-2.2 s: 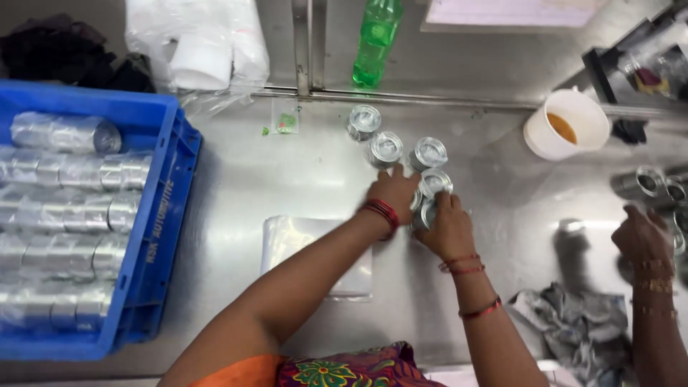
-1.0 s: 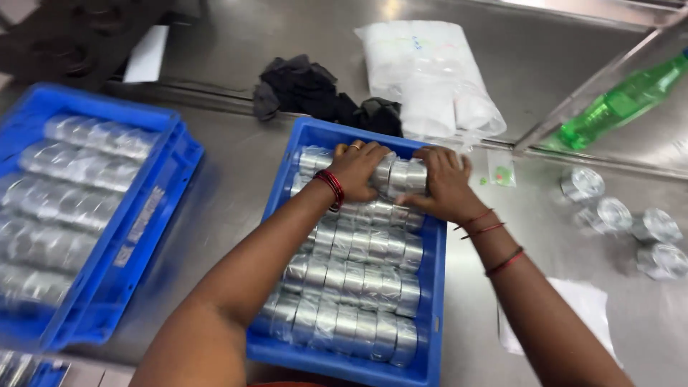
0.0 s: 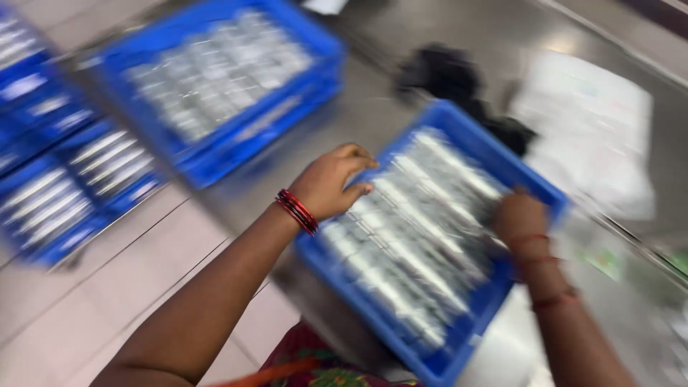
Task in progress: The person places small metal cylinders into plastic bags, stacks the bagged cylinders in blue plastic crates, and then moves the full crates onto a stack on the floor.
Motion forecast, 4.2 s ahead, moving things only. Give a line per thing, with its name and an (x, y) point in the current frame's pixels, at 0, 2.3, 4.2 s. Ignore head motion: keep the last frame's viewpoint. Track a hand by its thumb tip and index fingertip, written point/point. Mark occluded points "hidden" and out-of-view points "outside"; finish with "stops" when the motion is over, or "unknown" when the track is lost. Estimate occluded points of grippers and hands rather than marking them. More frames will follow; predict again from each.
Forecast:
stack of bagged metal cylinders: (484, 196) hidden (360, 148)
blue crate of bagged cylinders: (430, 242) hidden (293, 160)
blue crate of bagged cylinders: (220, 86) (135, 294) hidden
left hand: (369, 191)/(373, 165) (154, 337)/(159, 346) unknown
right hand: (500, 211)/(509, 211) (100, 243)/(99, 236) (264, 221)/(285, 219)

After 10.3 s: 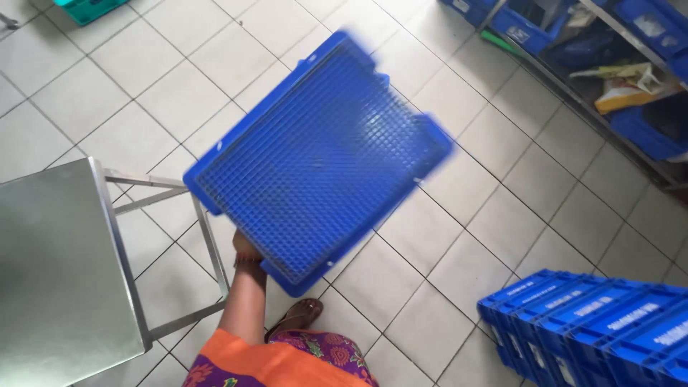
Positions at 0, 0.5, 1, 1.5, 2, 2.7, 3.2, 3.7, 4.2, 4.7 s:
empty blue plastic crate: (317, 161) (384, 242) outside outside hidden hidden hidden hidden hidden hidden
left hand: (243, 211)/(257, 206) (379, 200)/(373, 205) outside unknown

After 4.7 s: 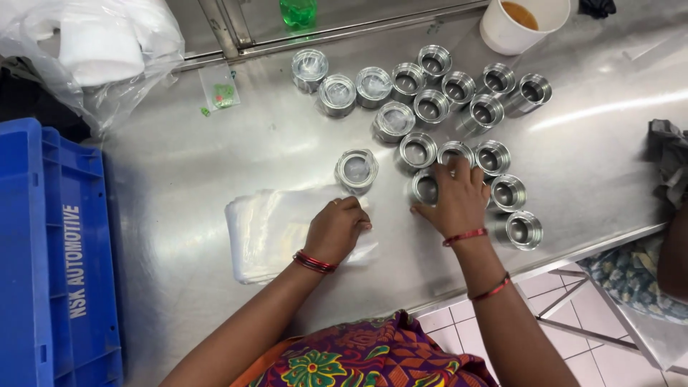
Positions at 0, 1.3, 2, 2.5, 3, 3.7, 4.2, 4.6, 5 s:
small metal cylinder: (429, 188) (382, 216) (346, 183) stops
small metal cylinder: (417, 152) (417, 152) hidden hidden (390, 244) (399, 192) stops
small metal cylinder: (456, 157) (456, 157) hidden hidden hidden (445, 210) (422, 249) (382, 243) (403, 247)
left hand: (367, 224)/(362, 224) (367, 225)/(368, 205) (407, 208)/(409, 202) (400, 200)/(400, 190) (377, 229)/(376, 220) (391, 259)/(390, 246) (398, 249)/(403, 243) (374, 259)/(376, 229) (380, 254)/(377, 234)
right hand: (416, 212)/(433, 173) (391, 232)/(389, 213) (258, 288)/(261, 256) unknown

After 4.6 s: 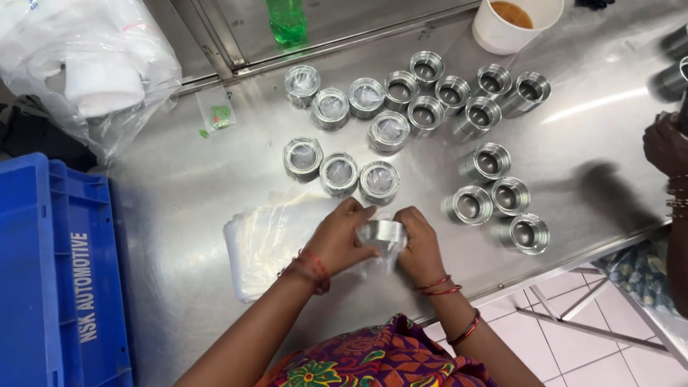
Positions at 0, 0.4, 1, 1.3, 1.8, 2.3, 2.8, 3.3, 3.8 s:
small metal cylinder: (384, 233) (405, 236) (422, 196) (422, 196) (422, 196) (410, 184) (424, 151) stops
small metal cylinder: (471, 205) (471, 205) (426, 249) (416, 255) (394, 236) (404, 222) (416, 188) stops
small metal cylinder: (490, 161) (490, 161) (490, 161) (490, 161) (490, 161) (490, 161) (443, 226) (404, 247) (408, 235)
small clear plastic bag: (384, 243) (399, 237) hidden hidden hidden hidden hidden hidden hidden
small clear plastic bag: hidden hidden (382, 240) (407, 260) (389, 244) hidden hidden hidden hidden
small clear plastic bag: hidden hidden hidden hidden hidden hidden (375, 248) (399, 265) (390, 247)
left hand: (378, 250)/(379, 220) (385, 245)/(381, 225) (383, 246)/(380, 240) (410, 246)/(417, 237) (379, 238)/(380, 227) (368, 248)/(364, 243) (375, 247)/(373, 241) (401, 241)/(401, 236) (378, 242)/(379, 229)
right hand: (387, 237)/(394, 225) (405, 242)/(411, 230) (432, 264)/(432, 222) (409, 274)/(403, 228) (397, 254)/(395, 229) (414, 247)/(410, 221) (436, 235)/(441, 195) (381, 262)/(381, 233) (390, 265)/(388, 237)

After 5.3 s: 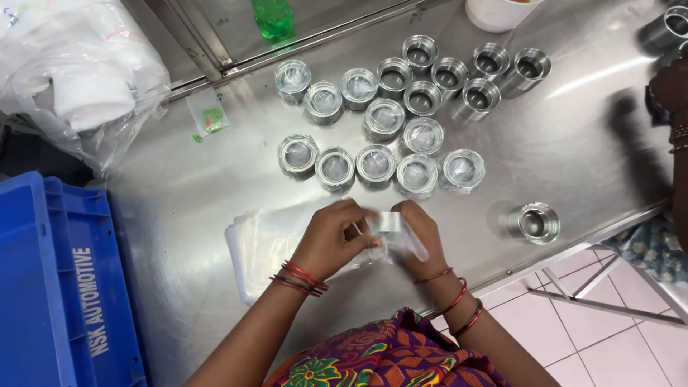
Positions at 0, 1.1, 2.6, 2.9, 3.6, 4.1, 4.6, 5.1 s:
small metal cylinder: (298, 155) (298, 155) (298, 155) (298, 155) (298, 155) (243, 153) (223, 155) (223, 155)
small metal cylinder: (375, 164) (375, 164) (375, 164) (390, 178) (385, 176) (299, 171) (259, 165) (259, 165)
small metal cylinder: (423, 137) (423, 137) (423, 137) (423, 137) (422, 142) (326, 109) (285, 105) (285, 105)
small metal cylinder: (416, 174) (416, 174) (416, 174) (416, 174) (421, 181) (328, 145) (289, 142) (289, 142)
small metal cylinder: (462, 170) (462, 170) (462, 170) (462, 170) (477, 158) (355, 128) (318, 121) (318, 121)
small metal cylinder: (384, 224) (466, 188) (466, 188) (466, 188) (459, 199) (359, 172) (326, 161) (326, 161)
small metal cylinder: (536, 223) (501, 227) (404, 231) (453, 232) (431, 224) (332, 189) (296, 182) (296, 182)
small metal cylinder: (421, 99) (421, 99) (421, 99) (421, 99) (421, 99) (421, 99) (403, 116) (374, 230)
bagged metal cylinder: (323, 102) (323, 102) (323, 102) (323, 102) (337, 107) (251, 114) (216, 117) (216, 117)
bagged metal cylinder: (358, 88) (358, 88) (358, 88) (358, 88) (374, 92) (288, 93) (248, 93) (248, 93)
bagged metal cylinder: (384, 118) (384, 118) (384, 118) (397, 131) (386, 134) (299, 130) (257, 128) (257, 128)
left hand: (377, 243)/(378, 222) (387, 250)/(387, 235) (396, 238)/(394, 212) (390, 185)/(393, 145) (405, 178)/(403, 136) (322, 148)/(318, 114) (345, 273)/(342, 263) (354, 232)/(355, 228)
right hand: (382, 232)/(388, 218) (484, 238)/(513, 203) (402, 245)/(406, 225) (452, 257)/(472, 208) (428, 256)/(445, 180) (348, 212)/(359, 142) (406, 146)/(416, 94) (395, 242)/(391, 207)

